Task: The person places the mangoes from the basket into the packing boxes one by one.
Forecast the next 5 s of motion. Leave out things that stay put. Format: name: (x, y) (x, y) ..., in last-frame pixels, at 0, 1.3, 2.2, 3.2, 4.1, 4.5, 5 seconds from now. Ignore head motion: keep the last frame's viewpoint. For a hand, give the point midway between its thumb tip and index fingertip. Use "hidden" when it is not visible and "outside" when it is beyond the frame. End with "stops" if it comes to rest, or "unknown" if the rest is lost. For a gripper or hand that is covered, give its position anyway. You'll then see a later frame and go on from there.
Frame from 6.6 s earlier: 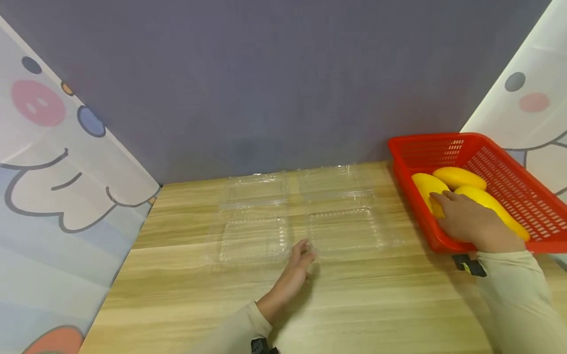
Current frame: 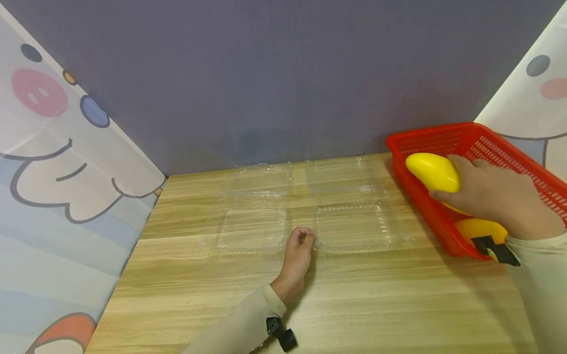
large yellow mango: (439, 177) (380, 192) (374, 200) (358, 214) (353, 223) stops
right hand: (450, 180) (382, 193) (376, 202) (367, 213) (360, 222) (358, 224) (356, 224)

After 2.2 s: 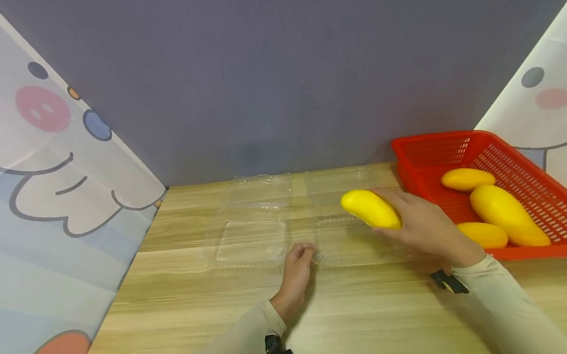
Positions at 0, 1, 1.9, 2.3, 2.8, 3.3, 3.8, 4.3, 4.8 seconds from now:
large yellow mango: (372, 210) (357, 225) (352, 233) (351, 236) (350, 237) (350, 233) (348, 232) (344, 233) (342, 234)
right hand: (375, 212) (366, 224) (359, 233) (357, 234) (355, 234) (363, 229) (360, 230) (355, 230) (352, 230)

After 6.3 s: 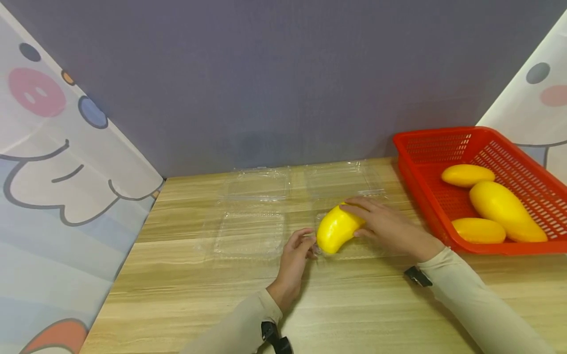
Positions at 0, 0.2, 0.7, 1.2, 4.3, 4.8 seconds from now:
right hand: (350, 223) (351, 224) (364, 216) (403, 206) unknown

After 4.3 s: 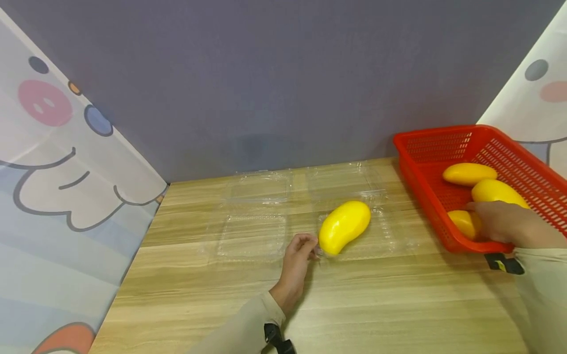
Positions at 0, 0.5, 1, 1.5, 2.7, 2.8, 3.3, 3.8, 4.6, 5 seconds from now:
small orange-yellow mango: hidden hidden (466, 209) (465, 203) (465, 195) (465, 194) (466, 190) (460, 190) (449, 191) (443, 191)

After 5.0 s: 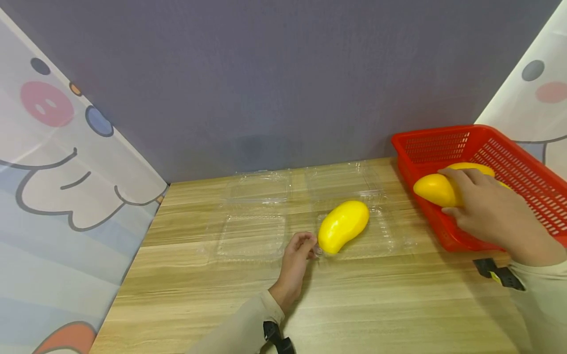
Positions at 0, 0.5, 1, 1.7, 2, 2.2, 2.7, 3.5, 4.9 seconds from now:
small orange-yellow mango: (440, 191) (436, 192) (426, 195) (414, 202) (406, 213) (400, 220) (387, 230) (379, 241) (373, 242)
right hand: (451, 193) (446, 195) (435, 197) (421, 202) (408, 217) (403, 224) (394, 230) (387, 241) (359, 224)

